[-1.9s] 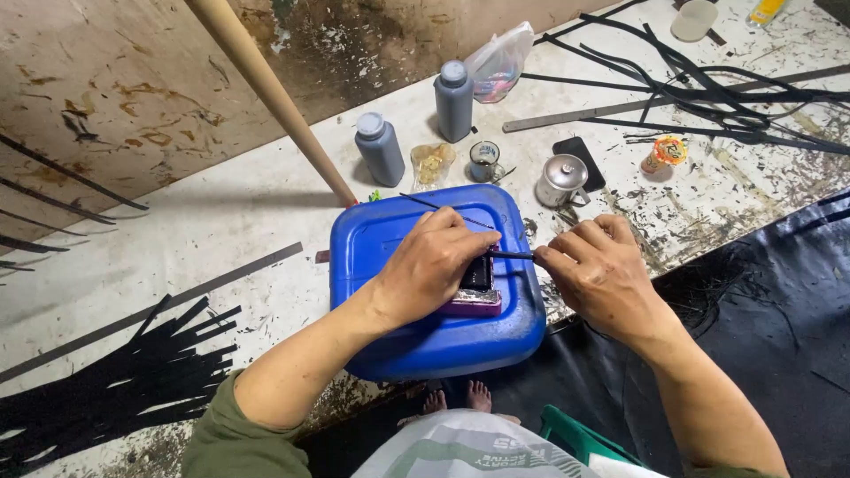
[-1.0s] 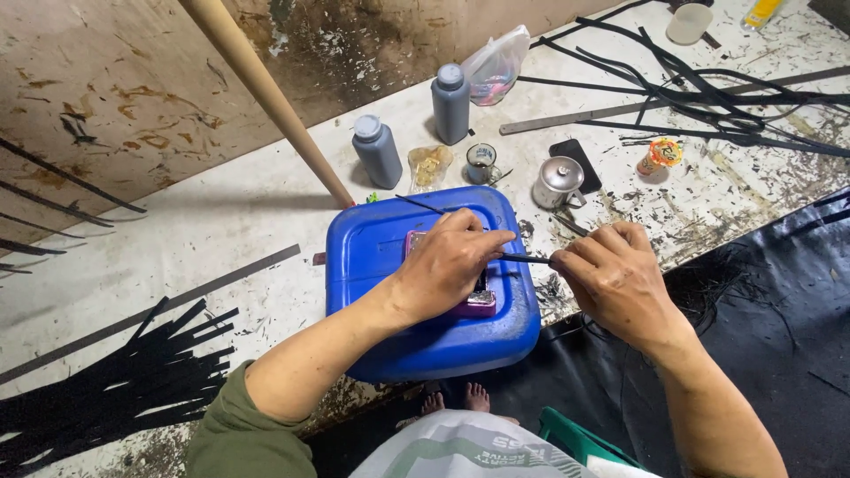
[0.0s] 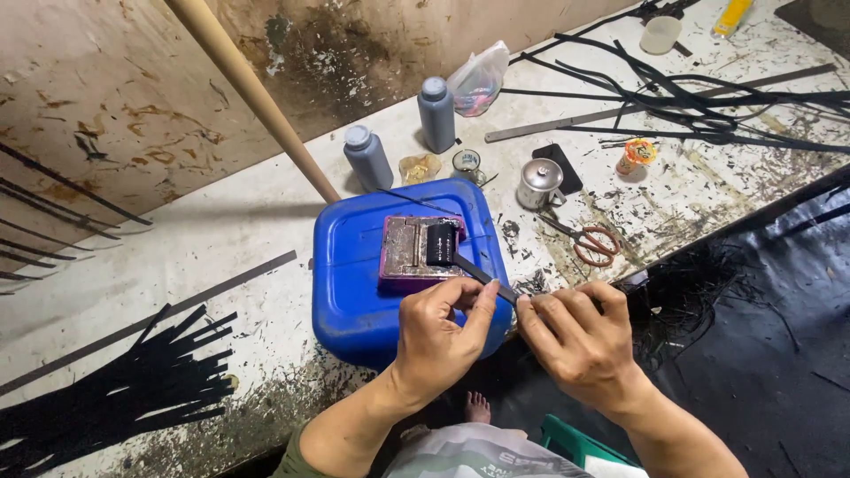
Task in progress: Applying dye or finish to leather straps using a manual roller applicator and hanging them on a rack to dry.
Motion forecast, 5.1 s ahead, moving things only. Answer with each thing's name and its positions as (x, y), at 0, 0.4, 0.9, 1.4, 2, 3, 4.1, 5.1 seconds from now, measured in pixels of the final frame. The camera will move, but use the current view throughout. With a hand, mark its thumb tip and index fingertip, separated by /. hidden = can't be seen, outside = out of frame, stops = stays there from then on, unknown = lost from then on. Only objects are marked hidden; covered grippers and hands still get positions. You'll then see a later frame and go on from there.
black leather strap: (509, 295) (478, 379) (450, 462) outside outside outside outside outside
left hand: (496, 286)/(487, 302) (457, 375)/(452, 381) (402, 449)/(409, 458) (385, 457)/(396, 468) (329, 463)/outside outside outside outside
right hand: (518, 309)/(521, 304) (480, 396)/(496, 407) (451, 456)/(477, 458) (426, 466)/(449, 431) (403, 446)/(379, 468) (345, 452)/(350, 471) (325, 473)/outside outside

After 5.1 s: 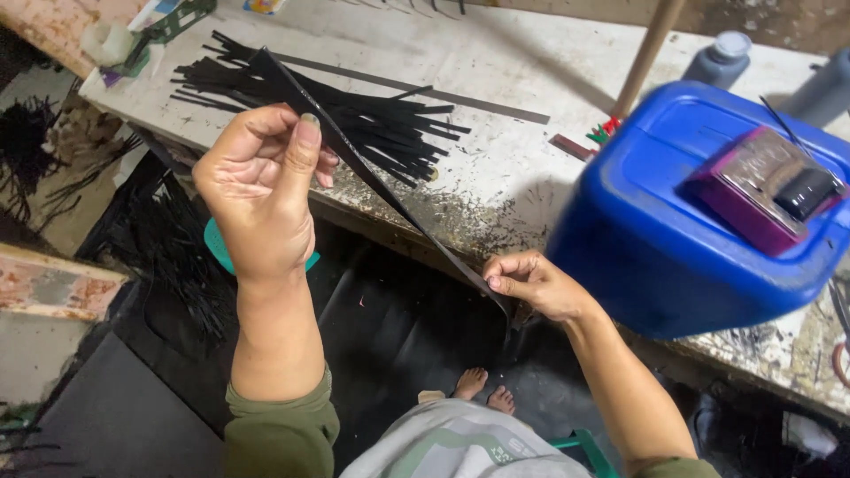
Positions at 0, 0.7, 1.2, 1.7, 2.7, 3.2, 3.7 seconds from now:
black leather strap: (445, 252) (294, 237) (207, 223) (139, 141) outside outside outside
left hand: (314, 123)/(307, 127) (69, 144)/(70, 151) outside outside outside outside outside
right hand: (487, 283)/(492, 294) (416, 263)/(433, 274) (342, 219)/(355, 234) (213, 106)/(236, 126) outside unknown

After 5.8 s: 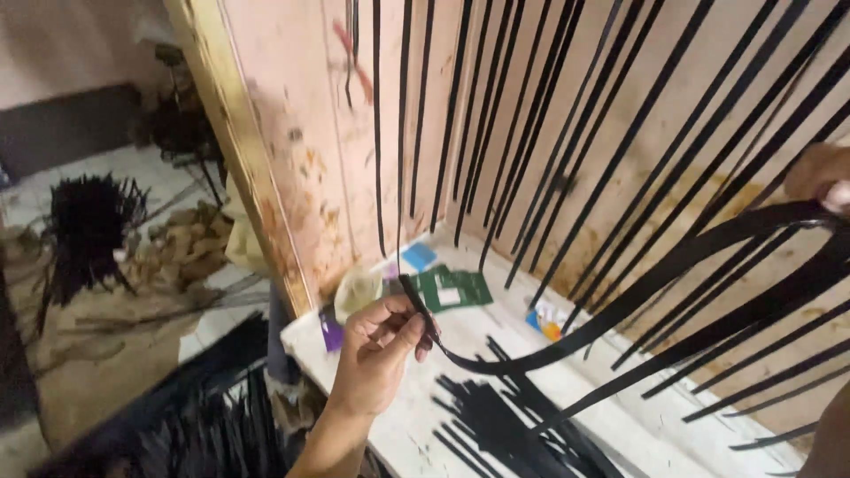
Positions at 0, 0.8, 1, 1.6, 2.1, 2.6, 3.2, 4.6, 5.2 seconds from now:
black leather strap: (671, 266) outside outside outside (630, 28) (629, 62) outside outside outside
left hand: (422, 322)/(427, 315) outside outside outside outside outside outside outside outside

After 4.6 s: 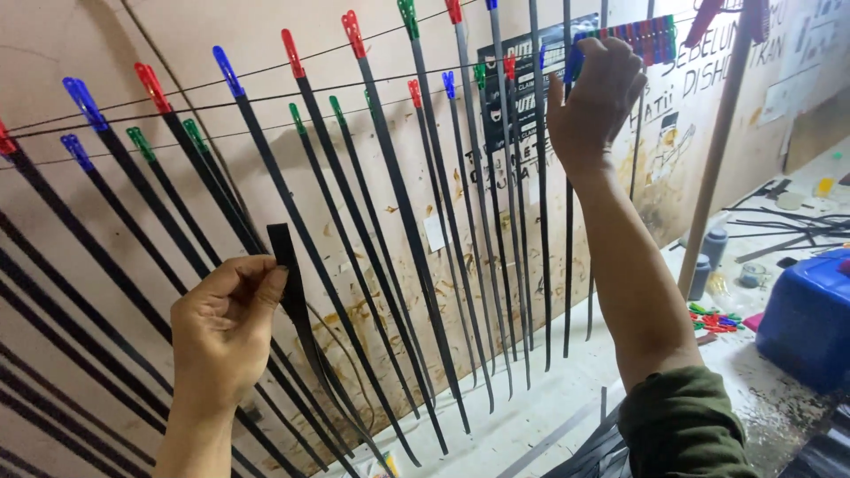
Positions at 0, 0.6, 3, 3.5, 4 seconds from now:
black leather strap: (316, 365) (335, 360) (169, 383) (185, 385) (179, 387)
blue clothespin: (574, 61) (552, 60) hidden outside outside
left hand: (285, 281)/(285, 266) (308, 269)/(309, 255) (48, 240)/(58, 253) (61, 232)/(70, 239) (62, 330)/(92, 293)
right hand: (560, 67)/(584, 51) (567, 79)/(563, 56) unknown

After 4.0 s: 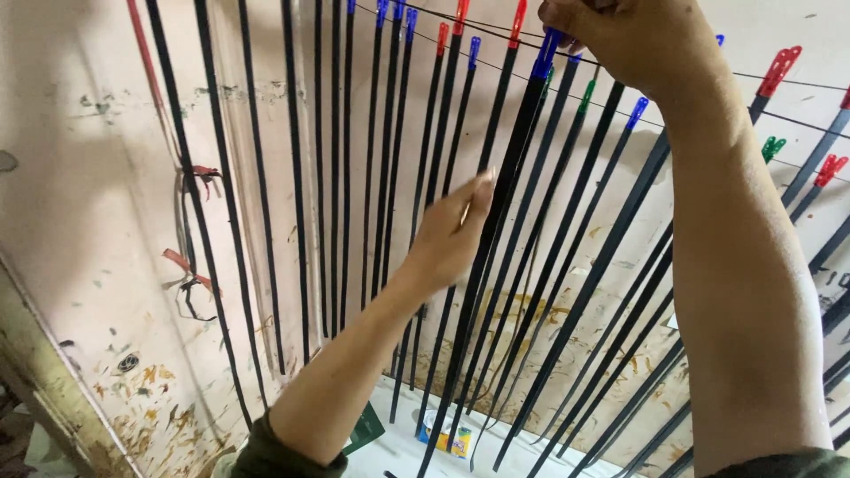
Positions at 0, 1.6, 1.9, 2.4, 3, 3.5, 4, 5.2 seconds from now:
black leather strap: (478, 266) (317, 248) (301, 238) (299, 222) (289, 206) (286, 181) hidden hidden
blue clothespin: (546, 53) hidden hidden hidden outside outside hidden hidden
left hand: (493, 184)/(493, 169) (294, 268)/(315, 266) (277, 268)/(300, 267) (279, 265)/(296, 263) (278, 265)/(290, 260) (265, 287)/(266, 260) (323, 463)/(331, 441) outside

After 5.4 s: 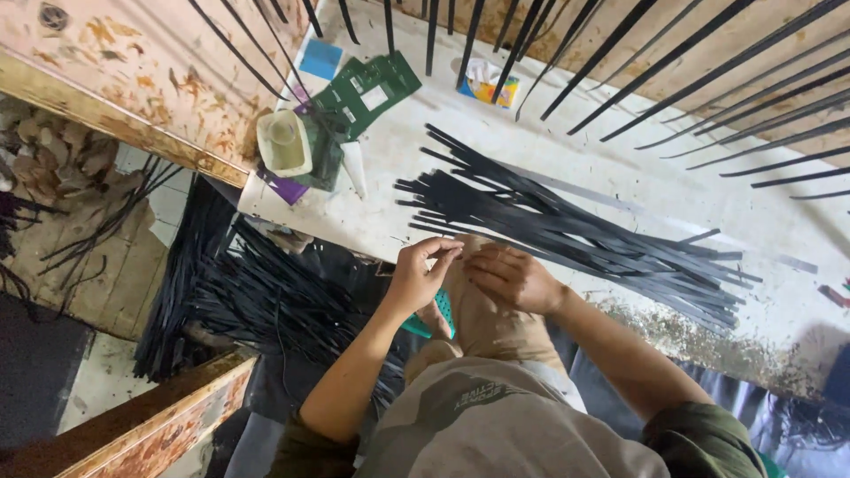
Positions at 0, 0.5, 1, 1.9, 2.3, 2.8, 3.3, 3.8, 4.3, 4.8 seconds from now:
black leather strap: hidden hidden (556, 255) (621, 307) (654, 340) (741, 394) outside outside outside outside
left hand: (458, 249)/(465, 246) (463, 252)/(462, 256) (497, 262)/(493, 264) (575, 293)/(572, 291) (654, 344)/(659, 334) (732, 390)/(743, 385) outside outside outside outside
right hand: (474, 284)/(466, 273) (493, 248)/(492, 248) (517, 247)/(516, 241) (599, 304)/(602, 300) (653, 339)/(656, 337) (753, 406)/(760, 405) outside outside outside outside

